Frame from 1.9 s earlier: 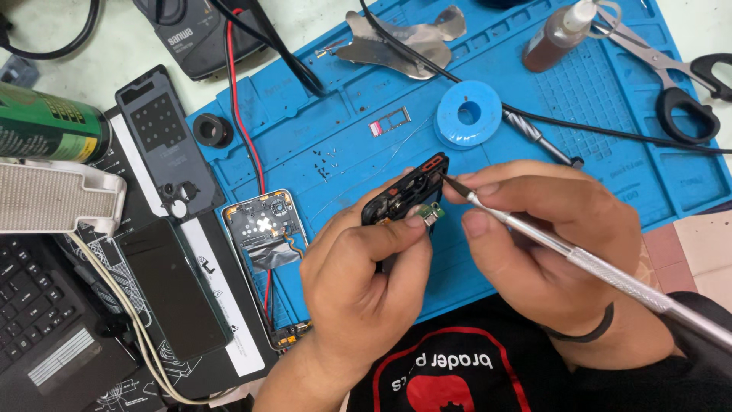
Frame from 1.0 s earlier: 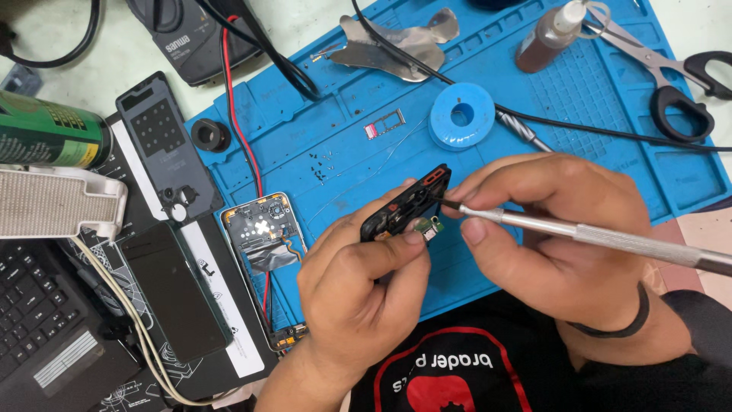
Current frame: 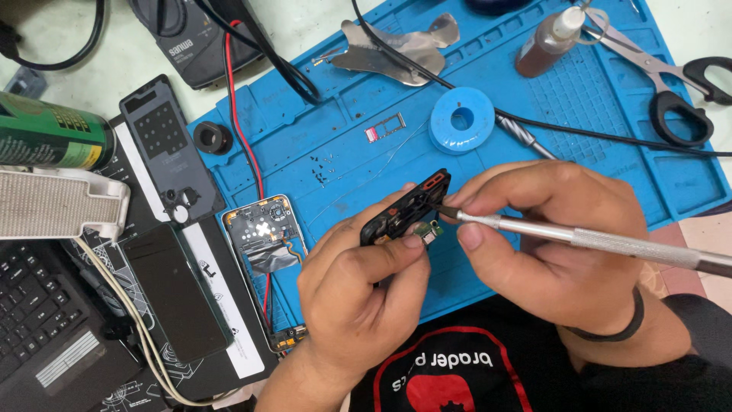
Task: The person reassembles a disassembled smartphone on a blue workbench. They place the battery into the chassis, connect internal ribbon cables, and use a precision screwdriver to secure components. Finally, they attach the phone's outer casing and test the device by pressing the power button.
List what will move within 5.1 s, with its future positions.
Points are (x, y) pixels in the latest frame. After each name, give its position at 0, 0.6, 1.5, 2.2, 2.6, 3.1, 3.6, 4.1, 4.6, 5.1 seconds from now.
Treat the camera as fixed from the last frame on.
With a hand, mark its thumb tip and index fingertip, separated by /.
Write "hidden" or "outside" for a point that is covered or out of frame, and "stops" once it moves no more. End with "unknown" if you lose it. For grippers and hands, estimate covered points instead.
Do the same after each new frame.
silver precision knife: (595, 239) (588, 241) (593, 187) (595, 181) (602, 182) (575, 274) (555, 280) (550, 290) (529, 309) (536, 303)
right hand: (461, 219)/(482, 203) (462, 219)/(486, 202) (477, 207)/(488, 201) (479, 197)/(488, 190) (494, 197)/(503, 186) (465, 235)/(482, 222) (448, 221)/(473, 198) (447, 214)/(465, 191) (445, 214)/(448, 199) (465, 187)/(458, 173)

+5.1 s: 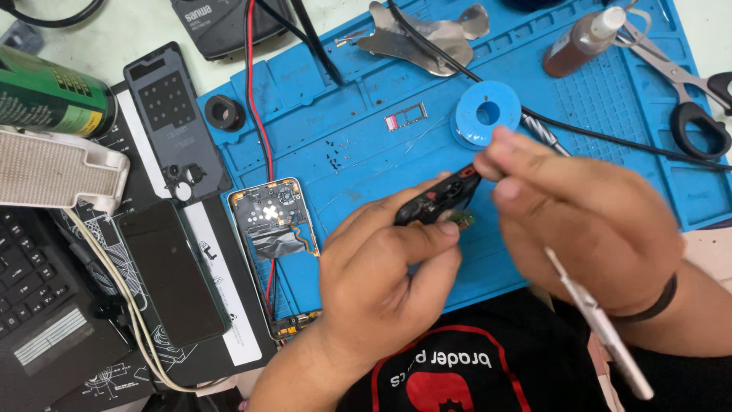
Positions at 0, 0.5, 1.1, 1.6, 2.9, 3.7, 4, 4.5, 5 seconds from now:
opened black smartphone chassis: (437, 198) (434, 195) (433, 191) (431, 188) (440, 269) (421, 247) (419, 251) (410, 245) (409, 242)
silver precision knife: (583, 300) (593, 287) (578, 292) (600, 277) (665, 110) stops
small green circuit board: (461, 219) (458, 213) (458, 211) (455, 209) (432, 234) (420, 228) (420, 219) (407, 210) (408, 202)
left hand: (453, 237)/(436, 238) (454, 226)/(439, 228) (453, 228)/(441, 229) (445, 221)/(432, 222) (438, 245)/(389, 167) (404, 258)/(414, 197) (389, 236)/(394, 185) (381, 223)/(378, 167) (378, 207)/(381, 173)
right hand: (491, 181)/(490, 166) (477, 207)/(492, 188) (474, 193)/(484, 184) (483, 189)/(503, 166) (551, 236)/(575, 203) (448, 219)/(478, 203) (440, 215)/(461, 192) (438, 205)/(428, 190) (438, 195)/(431, 180)

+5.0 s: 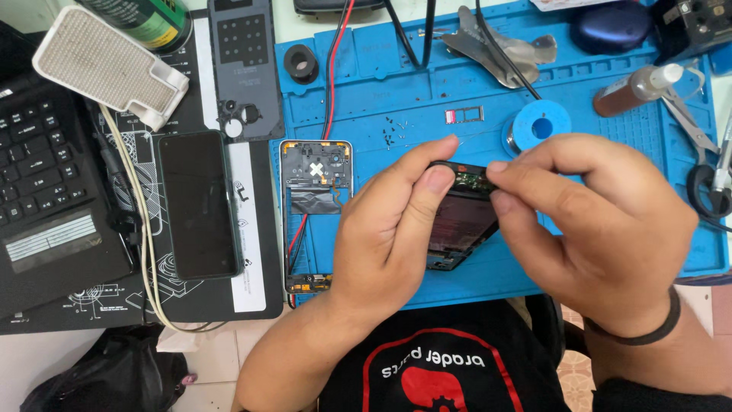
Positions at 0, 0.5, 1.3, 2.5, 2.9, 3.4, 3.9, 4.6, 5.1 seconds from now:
opened black smartphone chassis: (460, 217) (465, 217) (469, 219) (489, 223) (485, 222) (482, 216) (467, 212) (458, 234) (461, 242)
small green circuit board: (469, 181) (473, 179) (478, 183) (498, 193) (493, 192) (483, 186) (469, 171) (390, 235) (392, 244)
left hand: (442, 179)/(449, 151) (444, 185)/(449, 138) (450, 189)/(445, 161) (469, 199)/(461, 168) (467, 198)/(462, 167) (465, 216)/(447, 145) (442, 183)/(442, 156) (421, 283)/(384, 241) (432, 302)/(398, 244)
right hand: (495, 183)/(501, 164) (495, 176)/(509, 164) (498, 184)/(509, 163) (527, 188)/(532, 170) (524, 191)/(525, 164) (520, 185)/(526, 162) (507, 213)/(521, 134) (484, 281)/(458, 187) (490, 297)/(456, 207)

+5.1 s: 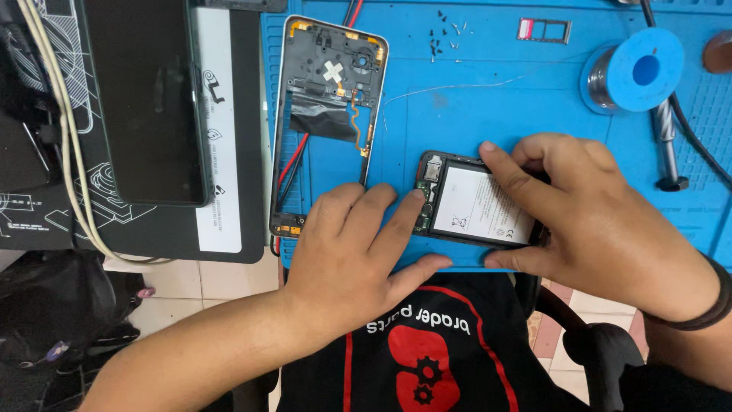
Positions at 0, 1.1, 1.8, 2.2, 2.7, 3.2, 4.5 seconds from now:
opened black smartphone chassis: (492, 204) (511, 209) (511, 209) (523, 195) (522, 193) stops
curved metal tweezers: hidden (629, 213) (719, 179) stops
small green circuit board: (424, 200) (459, 199) (459, 199) (459, 199) (450, 177) (447, 183) (468, 269)
left hand: (440, 265)/(414, 195) (442, 332)/(433, 297) (444, 307)/(427, 276) (461, 296)/(443, 265) (484, 294)/(460, 252) (475, 288)/(442, 272) (295, 210)/(262, 197)
right hand: (499, 265)/(487, 158) (622, 228)/(639, 208) (561, 255)/(615, 187) (555, 243)/(603, 175) (560, 224)/(604, 187) (564, 225)/(607, 196) (562, 228)/(583, 196)

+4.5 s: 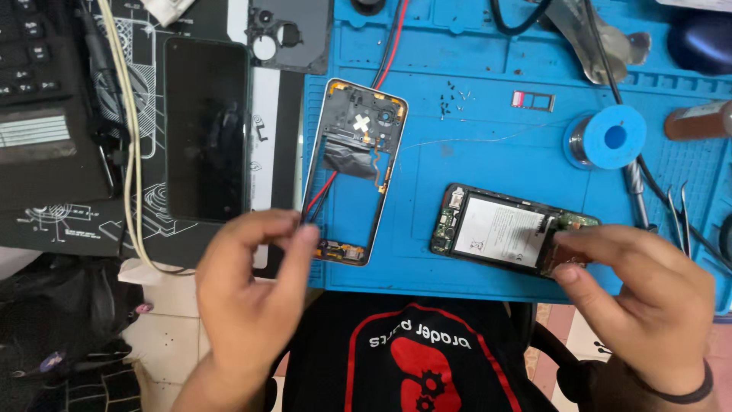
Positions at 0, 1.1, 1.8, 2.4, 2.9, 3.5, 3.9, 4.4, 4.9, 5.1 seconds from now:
opened black smartphone chassis: (512, 232) (475, 244) (485, 229) (479, 223) (478, 230) (478, 214) (478, 213) (482, 185) stops
silver-edged phone frame: (353, 172) (333, 205) (356, 238) (410, 250) (396, 237) (411, 220) (420, 232) (442, 247) (481, 268) (489, 274)
left hand: (319, 236)/(293, 223) (291, 216)/(290, 177) (344, 260)/(340, 225) (385, 284)/(373, 221) (387, 262)/(368, 181) (409, 256)/(388, 182) (413, 271)/(399, 191) (448, 301)/(424, 211) (490, 340)/(468, 241) (494, 343)/(470, 241)
right hand: (552, 266)/(570, 239) (522, 250)/(472, 193) (476, 306)/(481, 260) (401, 288)/(418, 244) (434, 306)/(500, 230) (474, 289)/(498, 217) (450, 257)/(463, 190) (496, 225)/(507, 201) (498, 239)/(493, 229) (501, 240)/(497, 229)

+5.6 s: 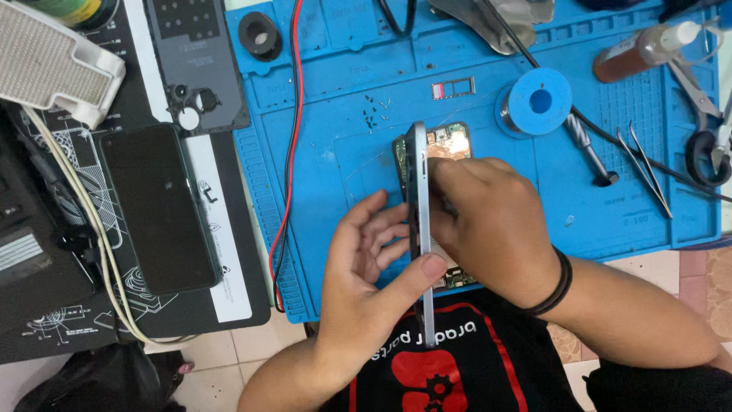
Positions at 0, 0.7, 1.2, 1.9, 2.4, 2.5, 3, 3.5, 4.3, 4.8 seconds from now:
opened black smartphone chassis: (441, 172) (441, 172) (441, 172) (441, 172) (441, 172) (441, 172) (441, 172) (441, 172) (441, 172) (443, 208)
silver-edged phone frame: (421, 231) (413, 232) (421, 232) (425, 230) (427, 233) (425, 235) (426, 229) (426, 234) (425, 235) (402, 228)
left hand: (436, 266)/(382, 194) (424, 267)/(383, 195) (433, 267)/(387, 195) (440, 272)/(393, 197) (440, 280)/(395, 199) (438, 279)/(396, 199) (436, 275)/(400, 196) (432, 281)/(395, 202) (433, 280)/(395, 201) (410, 264)/(379, 199)
right hand: (429, 206)/(435, 190) (430, 192)/(432, 175) (431, 219)/(436, 191) (445, 210)/(436, 181) (451, 225)/(441, 186) (449, 223)/(440, 185) (442, 212)/(437, 180) (439, 220)/(440, 182) (442, 218)/(432, 180) (466, 255)/(487, 184)

